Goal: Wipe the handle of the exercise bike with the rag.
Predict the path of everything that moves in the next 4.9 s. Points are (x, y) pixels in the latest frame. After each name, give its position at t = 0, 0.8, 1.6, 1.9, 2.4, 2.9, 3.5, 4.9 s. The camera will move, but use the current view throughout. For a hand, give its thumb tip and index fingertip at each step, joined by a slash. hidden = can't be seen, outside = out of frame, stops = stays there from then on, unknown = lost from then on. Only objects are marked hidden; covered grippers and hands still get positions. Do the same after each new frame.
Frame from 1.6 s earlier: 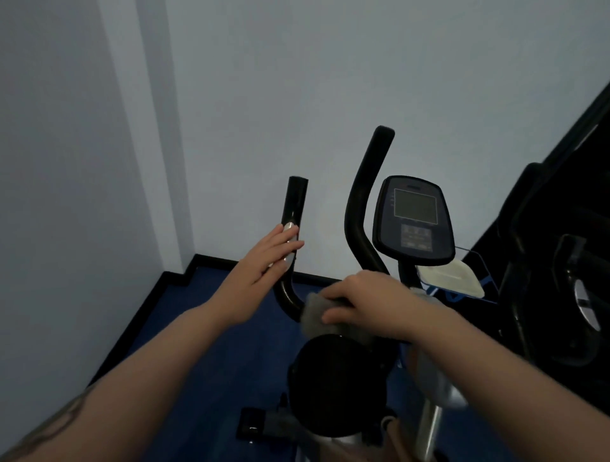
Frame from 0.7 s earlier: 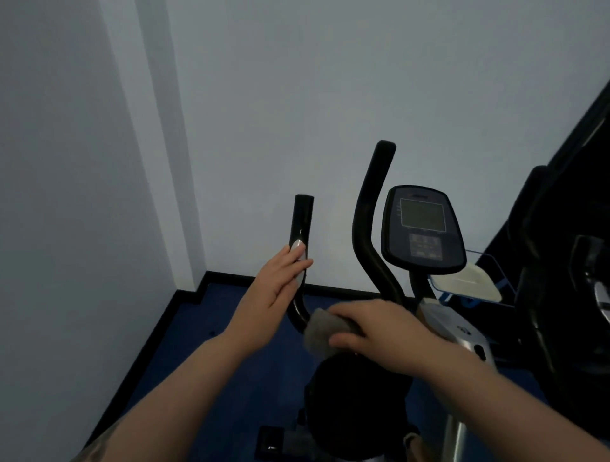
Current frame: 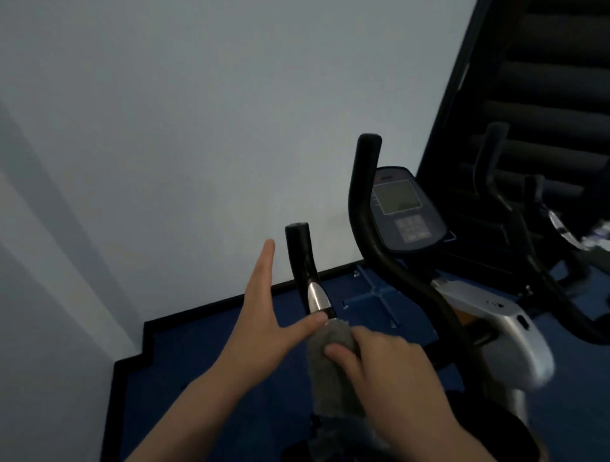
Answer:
gray cleaning rag: (330, 370) (307, 310) (293, 280) (290, 256) (300, 243) (317, 316) (314, 309) (392, 372)
left hand: (329, 323)/(271, 240) (282, 256)/(294, 216) (265, 237)/(297, 220) (267, 237)/(295, 218) (269, 243)/(294, 217) (294, 248)/(308, 223) (302, 253)/(308, 222) (346, 308)/(358, 281)
right hand: (319, 341)/(329, 337) (312, 288)/(318, 279) (310, 246)/(293, 259) (307, 205)/(290, 232) (285, 244)/(299, 223) (298, 317)/(326, 290) (296, 291)/(328, 284) (394, 384)/(356, 346)

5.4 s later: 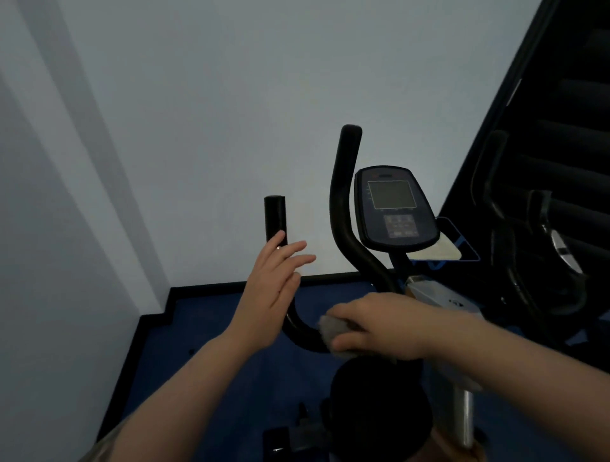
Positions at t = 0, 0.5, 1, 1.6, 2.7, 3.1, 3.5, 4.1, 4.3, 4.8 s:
gray cleaning rag: (334, 332) (333, 334) (320, 334) (293, 338) (278, 267) (272, 236) (278, 235) (279, 275) (272, 245) (272, 244)
left hand: (296, 268)/(314, 255) (294, 268)/(313, 256) (293, 268)/(312, 255) (300, 263)/(280, 205) (265, 197)/(289, 191) (259, 197)/(287, 193) (263, 200)/(286, 191) (277, 217)/(289, 198) (269, 207)/(286, 194) (257, 201)/(284, 193)
right hand: (324, 345)/(326, 327) (330, 350)/(333, 338) (312, 348)/(321, 332) (269, 310)/(298, 322) (273, 237)/(275, 241) (274, 211)/(273, 210) (273, 205)/(275, 209) (278, 238)/(275, 250) (276, 205)/(272, 213) (274, 212)/(277, 217)

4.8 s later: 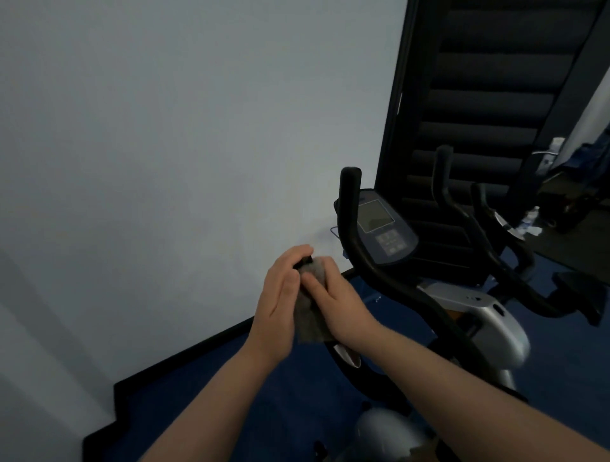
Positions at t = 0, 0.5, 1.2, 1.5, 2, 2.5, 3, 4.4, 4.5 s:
gray cleaning rag: (311, 305) (330, 340) (392, 390) (371, 392) (385, 389) (394, 389) (398, 384) (311, 296) (316, 309)
left hand: (294, 268)/(311, 249) (309, 277)/(305, 246) (342, 317)/(322, 279) (340, 317)/(322, 279) (340, 317)/(322, 281) (336, 316)/(320, 282) (348, 318)/(308, 268) (288, 273)/(300, 250) (289, 275)/(302, 250)
right hand: (304, 271)/(302, 274) (312, 315)/(314, 311) (386, 404)/(388, 378) (353, 393)/(335, 378) (365, 387)/(364, 376) (384, 395)/(384, 378) (389, 401)/(373, 374) (299, 272)/(294, 271) (303, 282)/(297, 283)

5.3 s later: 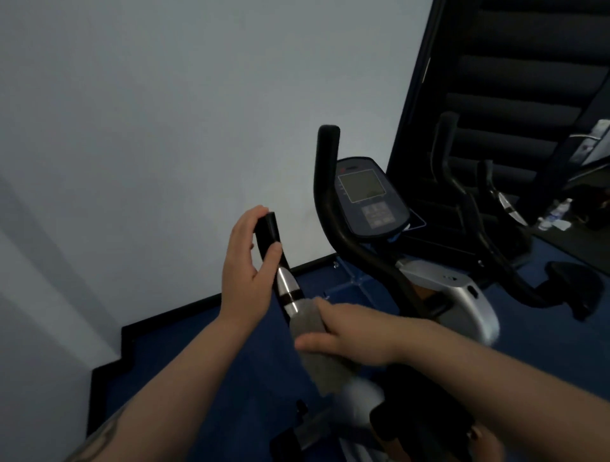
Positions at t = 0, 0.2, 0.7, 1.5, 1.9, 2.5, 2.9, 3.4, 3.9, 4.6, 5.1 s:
gray cleaning rag: (318, 348) (358, 338) (360, 345) (346, 345) (347, 347) (384, 268) (375, 262) (377, 264) (342, 237) (320, 187) (334, 177)
left hand: (273, 243)/(264, 208) (272, 243)/(261, 209) (290, 263)/(256, 225) (293, 266)/(258, 228) (293, 266)/(259, 228) (300, 243)/(270, 201) (299, 246)/(270, 201) (298, 249)/(273, 201) (279, 220)/(274, 211) (286, 214)/(281, 214) (285, 214)/(281, 212)
right hand: (290, 344)/(302, 327) (354, 361)/(352, 334) (360, 366)/(355, 343) (340, 358)/(340, 342) (329, 338)/(334, 328) (387, 281)/(375, 248) (378, 269)/(366, 245) (380, 268)/(371, 256) (346, 240)/(332, 218) (325, 199)/(316, 180) (332, 190)/(335, 157)

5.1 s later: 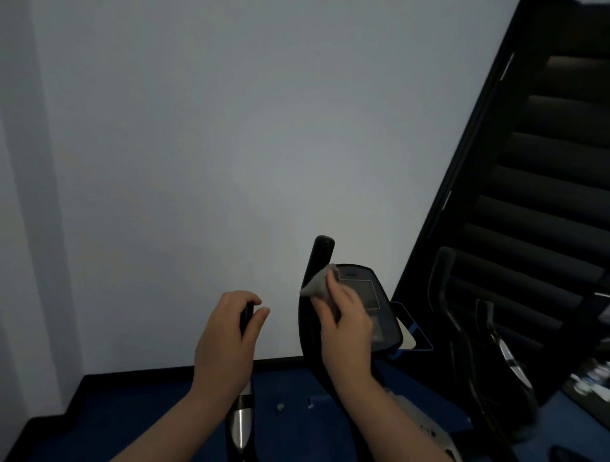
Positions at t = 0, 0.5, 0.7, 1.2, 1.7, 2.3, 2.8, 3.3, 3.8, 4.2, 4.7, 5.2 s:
gray cleaning rag: (320, 284) (329, 290) (332, 262) (308, 270) (303, 274) (306, 291) (310, 281) (307, 262) (338, 253) (333, 283) (314, 282) (324, 243)
right hand: (316, 296)/(326, 266) (328, 286)/(321, 283) (332, 256)/(328, 245) (307, 284)/(307, 257) (304, 287)/(302, 274) (303, 300)/(307, 282) (310, 287)/(308, 277) (305, 273)/(301, 264) (340, 253)/(341, 237) (339, 273)/(331, 273) (316, 284)/(319, 261) (327, 237)/(328, 234)

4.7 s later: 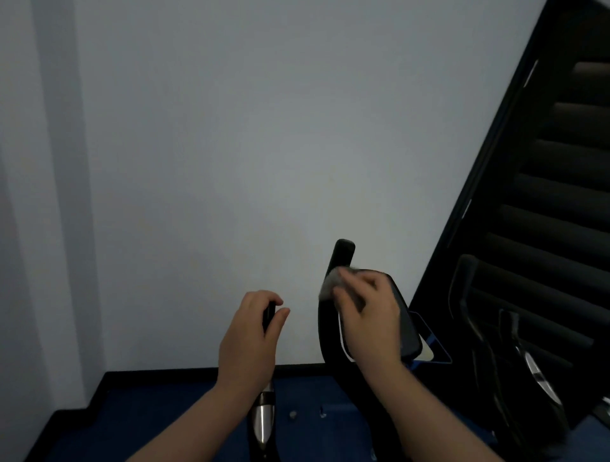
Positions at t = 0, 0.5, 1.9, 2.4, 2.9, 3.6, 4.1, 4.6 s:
gray cleaning rag: (335, 284) (345, 246) (337, 323) (336, 331) (328, 256) (315, 306) (334, 361) (350, 369)
right hand: (337, 286)/(340, 264) (348, 240)/(348, 237) (332, 316)/(347, 337) (335, 327)/(354, 327) (323, 267)/(329, 259) (309, 313)/(309, 309) (331, 366)/(322, 355) (347, 369)/(336, 361)

